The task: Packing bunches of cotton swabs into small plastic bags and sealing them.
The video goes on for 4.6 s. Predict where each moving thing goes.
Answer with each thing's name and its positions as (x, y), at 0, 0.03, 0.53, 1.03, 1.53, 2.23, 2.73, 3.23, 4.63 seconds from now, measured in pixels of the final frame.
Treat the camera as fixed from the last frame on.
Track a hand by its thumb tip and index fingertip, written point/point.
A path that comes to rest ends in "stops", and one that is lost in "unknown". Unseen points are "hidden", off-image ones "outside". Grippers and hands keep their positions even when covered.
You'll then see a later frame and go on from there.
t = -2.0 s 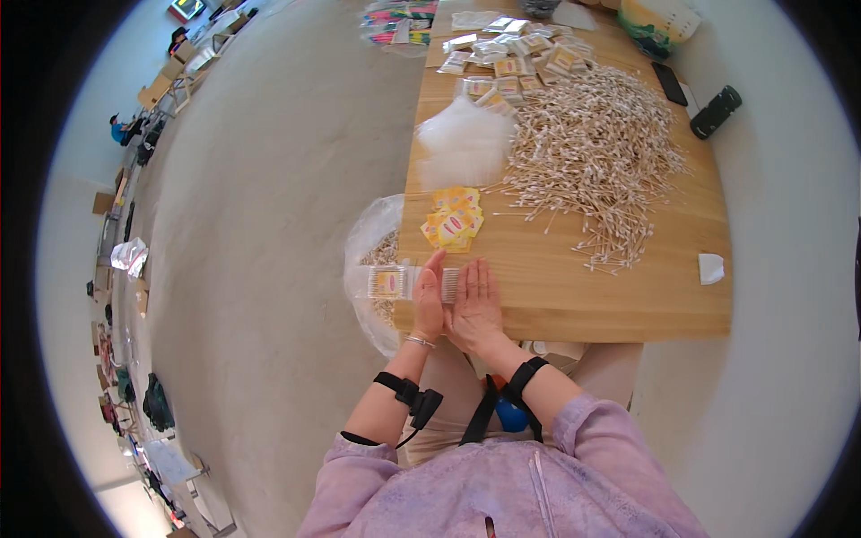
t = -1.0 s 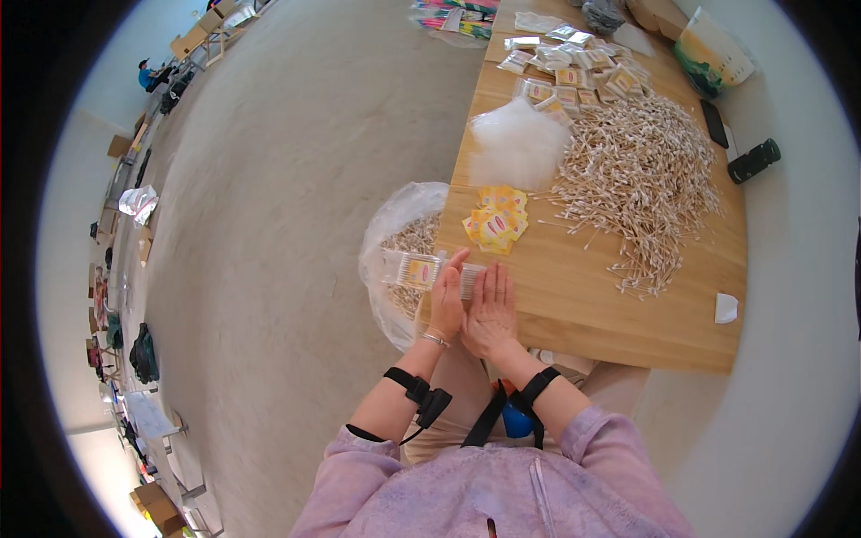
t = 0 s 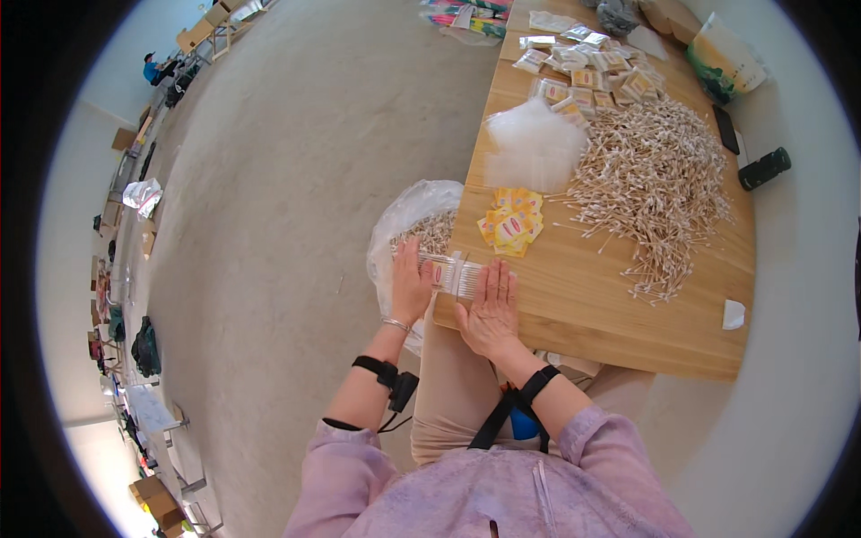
bunch of cotton swabs: (472, 280) (471, 280) (455, 276) (454, 275) (454, 272) hidden hidden hidden hidden
left hand: (429, 259)/(425, 238) (425, 257)/(419, 238) (421, 256)/(432, 247) (423, 257)/(436, 249) (423, 254)/(436, 247) (411, 248)/(432, 238) (427, 251)/(434, 244) (550, 304)/(561, 280) (557, 283)/(558, 273)
right hand: (460, 307)/(490, 265) (458, 307)/(488, 265) (440, 304)/(472, 263) (454, 297)/(475, 261) (451, 294)/(473, 259) (451, 273)/(462, 241) (454, 274)/(456, 246) (627, 282)/(641, 275) (597, 293)/(600, 288)

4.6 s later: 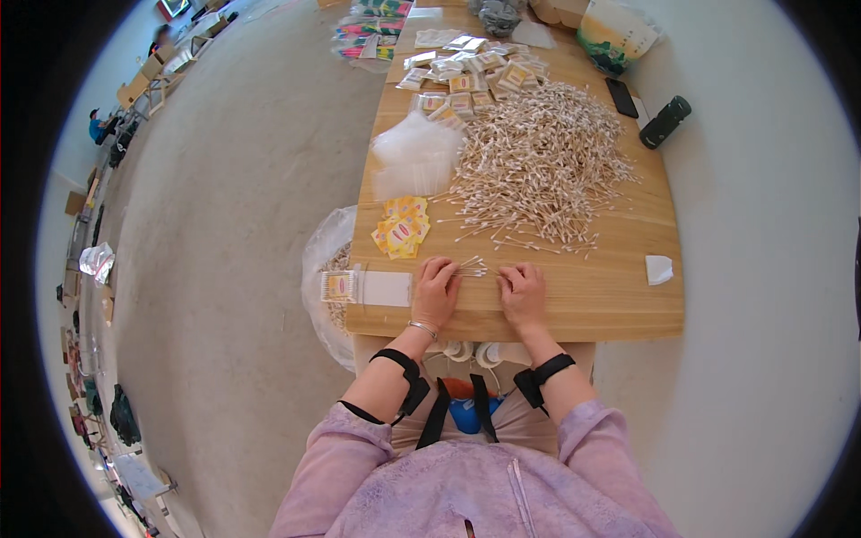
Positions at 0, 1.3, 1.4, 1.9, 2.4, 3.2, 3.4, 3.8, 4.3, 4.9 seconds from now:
left hand: (458, 275)/(457, 266) (467, 288)/(461, 257) (466, 287)/(461, 257) (463, 282)/(440, 246) (461, 282)/(444, 249) (454, 257)/(454, 252) (455, 261)/(455, 256) (444, 253)/(439, 257) (450, 369)/(455, 362) (448, 293)/(437, 264)
right hand: (503, 278)/(505, 272) (487, 265)/(484, 259) (478, 268)/(474, 261) (483, 246)/(480, 242) (496, 261)/(492, 255) (487, 264)/(487, 261) (488, 264)/(487, 262) (485, 265)/(484, 264) (502, 262)/(495, 255) (487, 271)/(489, 249)

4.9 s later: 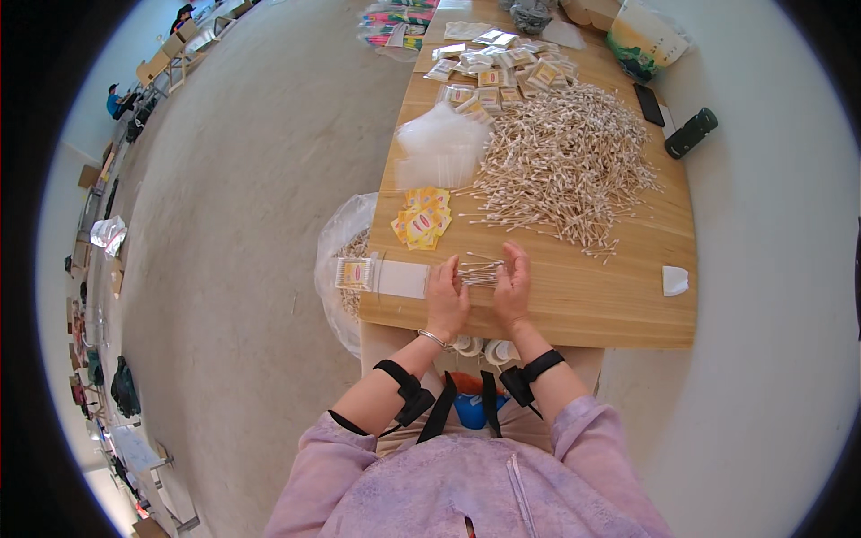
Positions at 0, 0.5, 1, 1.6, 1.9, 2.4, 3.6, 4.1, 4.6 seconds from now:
left hand: (463, 288)/(455, 258) (483, 289)/(482, 256) (485, 294)/(484, 269) (475, 271)/(467, 244) (466, 248)/(469, 240) (463, 252)/(461, 246) (329, 272)/(327, 271) (415, 271)/(405, 250) (442, 276)/(437, 257)
right hand: (504, 268)/(507, 247) (526, 249)/(534, 232) (541, 237)/(547, 229) (505, 256)/(505, 250) (521, 257)/(521, 251) (502, 262)/(499, 261) (499, 267)/(500, 252) (469, 302)/(494, 260) (480, 292)/(492, 264)

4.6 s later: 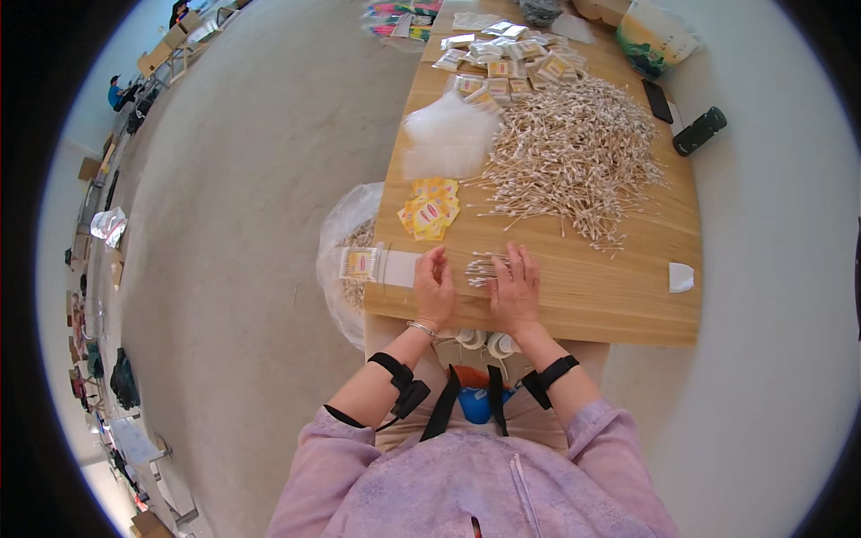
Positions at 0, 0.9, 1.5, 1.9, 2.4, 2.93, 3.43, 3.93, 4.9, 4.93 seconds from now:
left hand: (449, 268)/(444, 249) (470, 273)/(470, 261) (305, 300)/(312, 299) (367, 265)/(352, 248) (496, 271)/(498, 241) (463, 250)/(458, 228) (462, 244)/(469, 230) stops
right hand: (486, 284)/(499, 257) (497, 270)/(497, 263) (489, 280)/(510, 236) (478, 286)/(500, 244) (521, 236)/(516, 218) (497, 254)/(498, 250) (494, 266)/(511, 236) (471, 291)/(490, 246) (475, 289)/(497, 242) (474, 287)/(497, 240)

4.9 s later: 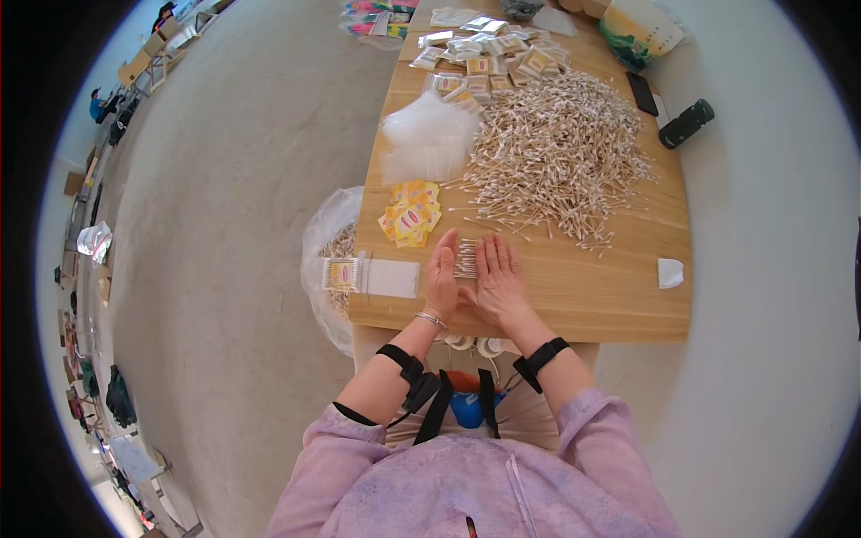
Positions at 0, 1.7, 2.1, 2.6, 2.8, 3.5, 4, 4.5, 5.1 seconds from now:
left hand: (443, 247)/(452, 232) (438, 248)/(449, 232) (435, 247)/(447, 231) (435, 247)/(444, 232) (434, 247)/(444, 232) (435, 249)/(446, 233) (457, 291)/(454, 263) (472, 322)/(465, 284) (475, 319)/(463, 280)
right hand: (460, 291)/(481, 242) (463, 294)/(486, 251) (467, 285)/(482, 250) (481, 264)/(479, 247) (493, 258)/(491, 241) (468, 285)/(488, 247) (454, 308)/(480, 257) stops

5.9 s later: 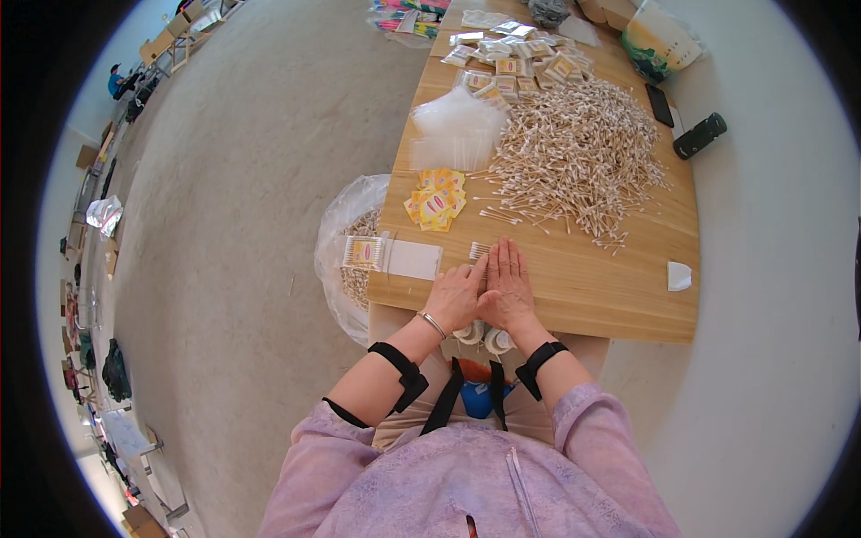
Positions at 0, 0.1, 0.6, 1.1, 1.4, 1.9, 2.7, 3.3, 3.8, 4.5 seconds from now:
bunch of cotton swabs: (486, 260) (487, 259) (486, 259) (488, 261) (486, 266) (476, 266) (414, 261) (416, 260) (403, 258) (384, 255)
left hand: (496, 295)/(483, 256) (496, 296)/(484, 257) (488, 287)/(481, 250) (475, 282)/(480, 244) (475, 279)/(478, 250) (459, 248)/(463, 231) (393, 238)/(402, 224) (399, 239)/(404, 226) (359, 241)/(365, 234) (356, 240)/(369, 235)

